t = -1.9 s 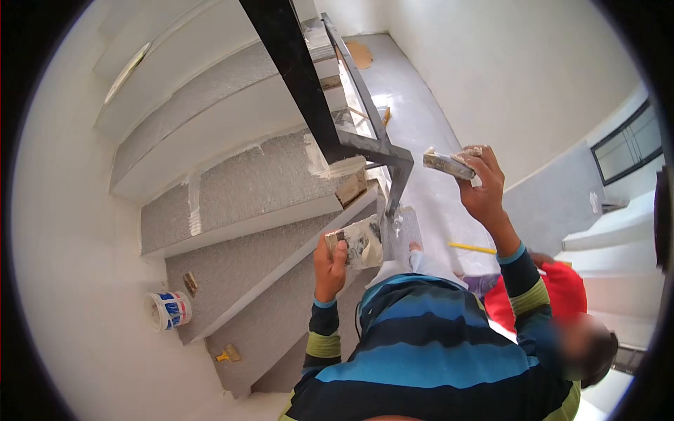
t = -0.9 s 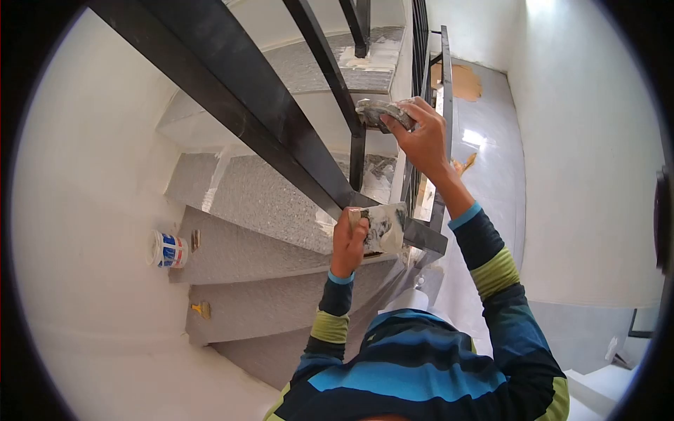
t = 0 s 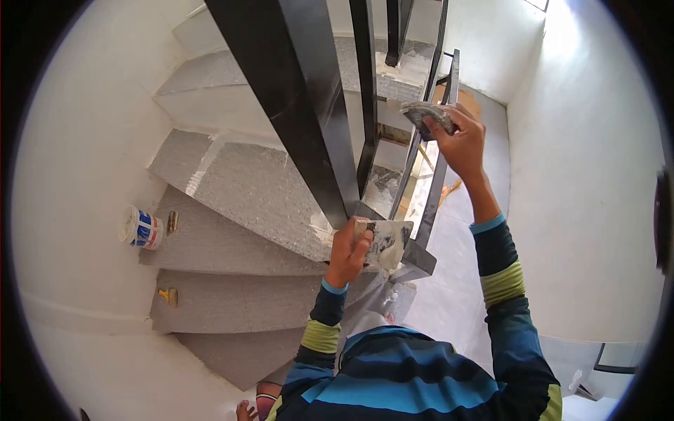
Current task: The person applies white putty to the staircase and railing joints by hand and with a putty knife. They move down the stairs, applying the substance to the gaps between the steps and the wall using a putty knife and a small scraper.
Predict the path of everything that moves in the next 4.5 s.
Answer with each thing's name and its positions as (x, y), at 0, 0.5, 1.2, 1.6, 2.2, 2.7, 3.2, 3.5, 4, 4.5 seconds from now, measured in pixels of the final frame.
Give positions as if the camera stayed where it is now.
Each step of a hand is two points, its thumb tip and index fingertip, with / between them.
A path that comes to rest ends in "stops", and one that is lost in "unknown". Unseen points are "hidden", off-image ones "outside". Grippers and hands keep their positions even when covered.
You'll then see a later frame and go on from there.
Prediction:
wide rectangular putty scraper: (383, 244) (381, 244) (382, 245) (382, 247) (343, 287) (342, 284) (360, 270) (353, 305) (278, 308) (256, 319)
small rounded metal scraper: (427, 119) (427, 127) (432, 129) (412, 120) (431, 134) (428, 220) (401, 279) (389, 292) (372, 311) (370, 307)
left hand: (368, 230)/(369, 225) (367, 229)/(370, 224) (369, 228)/(371, 227) (365, 232)/(370, 223) (324, 278)/(328, 264) (319, 281)/(325, 263) (338, 271)/(342, 256) (324, 301)/(326, 284) (262, 321)/(264, 304) (242, 335)/(241, 314)
right hand: (430, 117)/(436, 110) (427, 125)/(440, 126) (431, 130)/(443, 138) (419, 119)/(431, 121) (434, 128)/(448, 135) (437, 208)/(445, 197) (405, 269)/(403, 264) (391, 271)/(393, 264) (377, 300)/(374, 287) (368, 323)/(360, 296)

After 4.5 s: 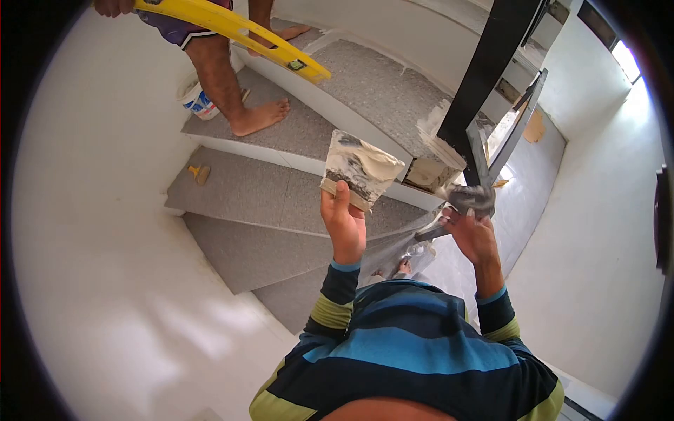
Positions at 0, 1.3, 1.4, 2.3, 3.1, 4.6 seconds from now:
wide rectangular putty scraper: (360, 169) (366, 203) (375, 205) (390, 208) (471, 188) hidden
small rounded metal scraper: (470, 199) (433, 196) (429, 197) (427, 225) (455, 225) hidden
left hand: (339, 180)/(339, 163) (346, 203)/(348, 191) (352, 199)/(360, 190) (377, 209)/(382, 196) (459, 165)/(462, 160) unknown
right hand: (465, 213)/(462, 188) (446, 212)/(431, 191) (432, 218)/(428, 192) (416, 239)/(417, 230) (512, 189)/(504, 169) (531, 56)/(506, 59)

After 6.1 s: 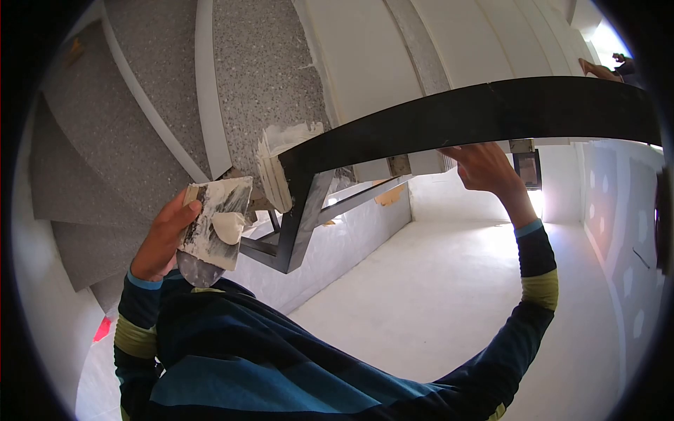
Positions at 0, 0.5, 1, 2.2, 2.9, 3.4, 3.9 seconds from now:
right hand: (463, 156)/(435, 139) (467, 182)/(442, 164) (466, 165)/(438, 144) (463, 195)/(442, 177) (471, 161)/(434, 144) (465, 161)/(438, 140) (464, 169)/(435, 149)

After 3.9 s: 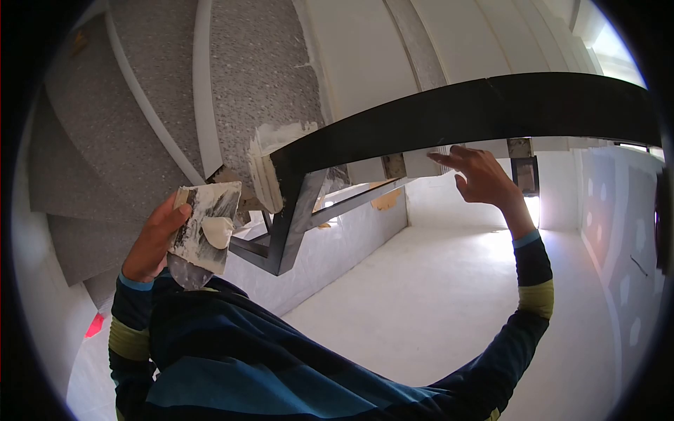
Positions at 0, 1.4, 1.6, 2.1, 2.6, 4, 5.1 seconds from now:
wide rectangular putty scraper: (204, 226) (208, 226) (213, 225) (209, 244) (119, 212) hidden hidden
small rounded metal scraper: (189, 273) (190, 273) (192, 274) (190, 288) (137, 261) (67, 133) hidden
left hand: (187, 201)/(202, 190) (191, 202)/(208, 193) (196, 203)/(215, 190) (186, 222)/(211, 212) (100, 218)/(114, 202) unknown
right hand: (462, 174)/(432, 152) (464, 197)/(446, 178) (444, 235)/(431, 203) (240, 280)/(215, 241) (144, 291)/(147, 263) (68, 132)/(76, 137) unknown

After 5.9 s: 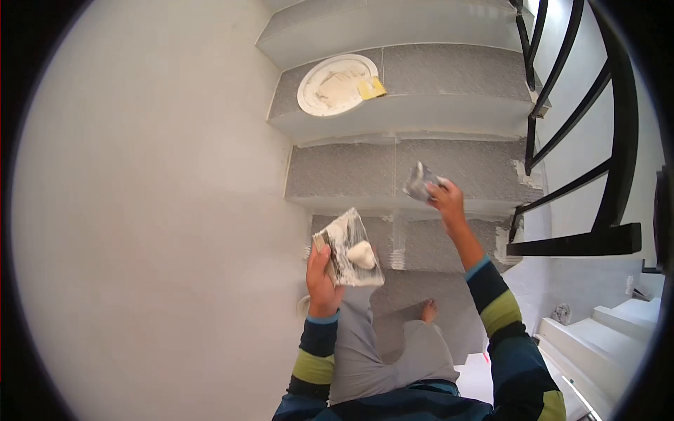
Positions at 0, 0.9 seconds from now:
wide rectangular putty scraper: (349, 249) (360, 170)
small rounded metal scraper: (422, 183) (366, 116)
left hand: (324, 247)/(332, 228) (360, 167)/(367, 168)
right hand: (430, 182)/(429, 179) (391, 141)/(404, 134)

